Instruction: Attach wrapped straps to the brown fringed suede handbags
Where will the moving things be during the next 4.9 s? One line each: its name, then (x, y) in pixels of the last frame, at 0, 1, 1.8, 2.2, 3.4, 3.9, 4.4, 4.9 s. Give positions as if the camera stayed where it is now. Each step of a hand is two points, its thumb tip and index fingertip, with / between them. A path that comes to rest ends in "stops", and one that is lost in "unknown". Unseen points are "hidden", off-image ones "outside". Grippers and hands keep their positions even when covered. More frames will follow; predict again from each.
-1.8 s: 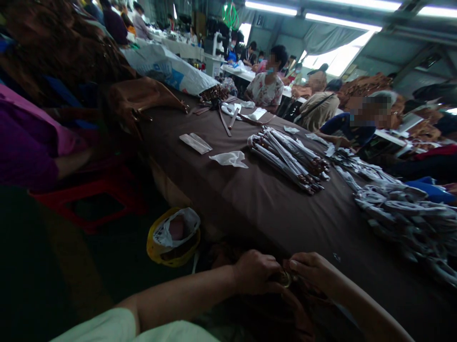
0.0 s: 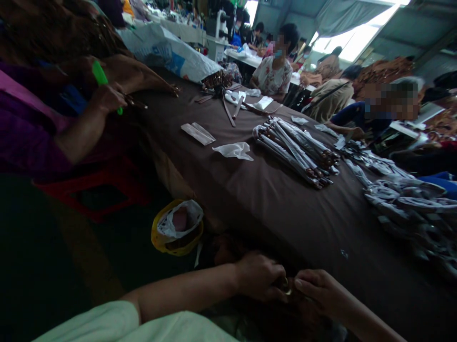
brown fringed suede handbag: (275, 314) (276, 322) (274, 325) (274, 330) (271, 329) (269, 337) (270, 327) (267, 324)
white-wrapped brown strap: (339, 331) hidden hidden hidden outside outside outside outside
left hand: (290, 309)/(280, 280) (290, 309)/(281, 292) (285, 308)/(272, 298) (288, 315)/(280, 296) (287, 301)/(281, 287) (299, 337)/(290, 304) (290, 313)/(277, 294) (288, 309)/(275, 289)
right hand: (292, 281)/(300, 296) (296, 291)/(302, 307) (285, 303)/(288, 315) (295, 303)/(295, 322) (291, 306)/(294, 325) (300, 302)/(306, 321) (289, 298)/(298, 322) (286, 297)/(291, 320)

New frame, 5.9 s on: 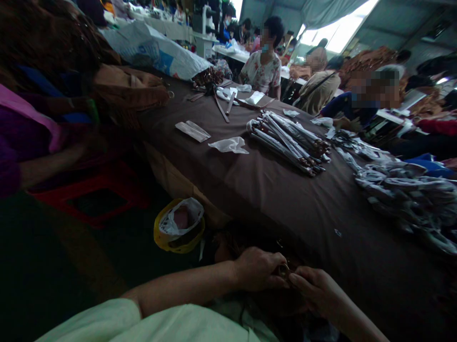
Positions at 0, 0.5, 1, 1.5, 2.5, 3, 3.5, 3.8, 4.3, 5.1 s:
brown fringed suede handbag: (271, 302) (275, 309) (275, 312) (275, 322) (287, 318) (290, 289) (290, 289) (278, 282) (285, 306) (313, 304)
white-wrapped brown strap: (323, 332) outside outside outside (311, 303) (300, 265) (289, 223) (287, 227) (320, 235) (290, 242)
left hand: (289, 290)/(285, 267) (292, 303)/(287, 280) (294, 308)/(292, 285) (290, 320)/(287, 295) (290, 303)/(280, 286) (271, 240)/(267, 218) (285, 230)/(268, 226) (280, 237)/(263, 233) (315, 247)/(288, 235) (283, 245)/(274, 235)
right hand: (288, 272)/(295, 291) (289, 283)/(298, 301) (295, 292)/(297, 307) (292, 297)/(300, 315) (303, 334)/(296, 281) unknown

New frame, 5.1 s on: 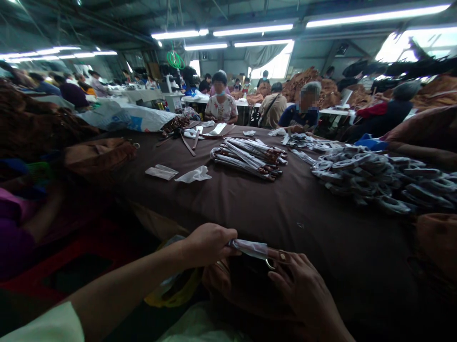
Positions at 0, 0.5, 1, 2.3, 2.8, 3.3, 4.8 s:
brown fringed suede handbag: (250, 296) (254, 299) (252, 295) hidden (255, 310) (252, 313) (251, 317)
white-wrapped brown strap: (246, 248) (252, 249) (209, 229) (193, 255) (192, 257) (192, 259) (194, 273)
left hand: (236, 252)/(229, 245) (242, 255)/(235, 244) (271, 253)/(263, 244) (272, 279)/(264, 276) (271, 282)/(264, 279) (268, 285)/(262, 277) (272, 282)/(268, 274)
right hand: (276, 270)/(277, 257) (290, 265)/(280, 268) (285, 264)/(286, 265) unknown

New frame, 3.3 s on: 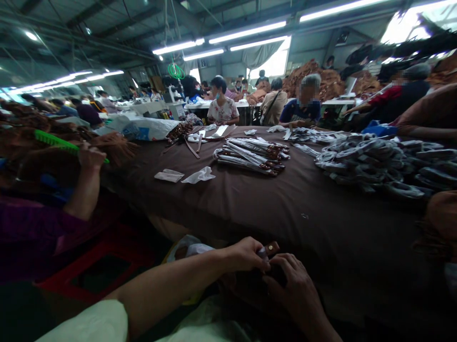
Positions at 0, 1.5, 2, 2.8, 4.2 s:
brown fringed suede handbag: (256, 294) (255, 298) (255, 299) (254, 305) (257, 311)
white-wrapped brown strap: (200, 250) (202, 263) (197, 259) (236, 282) (235, 294)
left hand: (272, 271)/(266, 265) (275, 267)/(272, 262) (275, 259)/(270, 262) (276, 263)/(267, 270) (275, 264)/(273, 273)
right hand: (268, 276)/(269, 265) (270, 273)/(269, 264) (271, 270)/(270, 265) (268, 290)/(265, 269) (275, 276)/(273, 277)

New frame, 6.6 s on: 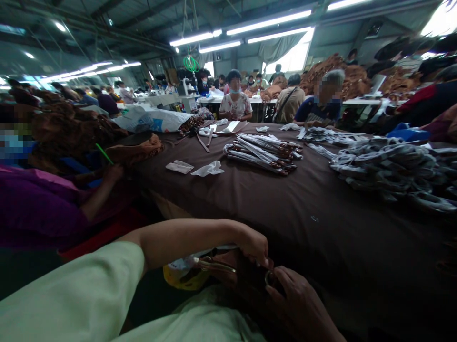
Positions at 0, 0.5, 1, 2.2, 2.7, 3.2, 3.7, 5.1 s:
brown fringed suede handbag: (248, 290) (247, 295) (245, 298) (246, 293) (259, 317) (249, 303) (246, 294) (252, 307)
white-wrapped brown strap: (200, 256) (197, 254) (195, 260) hidden hidden (197, 271) (196, 255) (198, 260)
left hand: (268, 274)/(263, 265) (260, 278)/(259, 273) (260, 283)/(254, 278) unknown
right hand: (272, 285)/(270, 281) (268, 298)/(266, 292) (267, 299)/(265, 293) (264, 287)/(263, 281) (265, 285)/(268, 289) (265, 293)/(272, 297) (268, 304)/(270, 289) (266, 299)/(277, 303)

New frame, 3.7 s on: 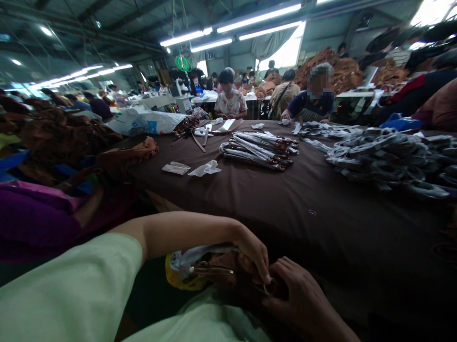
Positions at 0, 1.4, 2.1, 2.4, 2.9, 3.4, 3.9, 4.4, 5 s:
brown fringed suede handbag: (246, 290) (253, 301) (247, 298) (250, 302) (256, 314) (241, 301) (258, 312) (262, 303) (268, 309)
white-wrapped brown strap: (194, 254) (197, 258) (197, 246) (200, 255) (196, 278) (190, 266) (197, 276) (200, 260) (199, 280)
left hand: (272, 290)/(255, 283) (274, 290)/(254, 296) (274, 292)/(256, 288) (266, 309)/(255, 292) (278, 306)/(262, 302) (252, 331)/(242, 299) (280, 306)/(264, 301) (271, 277)/(260, 277) (271, 278)/(259, 275)
right hand: (268, 298)/(270, 283) (266, 293)/(277, 296) (265, 300)/(270, 293) (270, 296)/(274, 299) (272, 298)/(279, 304) (261, 313)/(266, 311) (272, 301)/(275, 291) (282, 279)/(291, 295) (280, 279)/(293, 300)

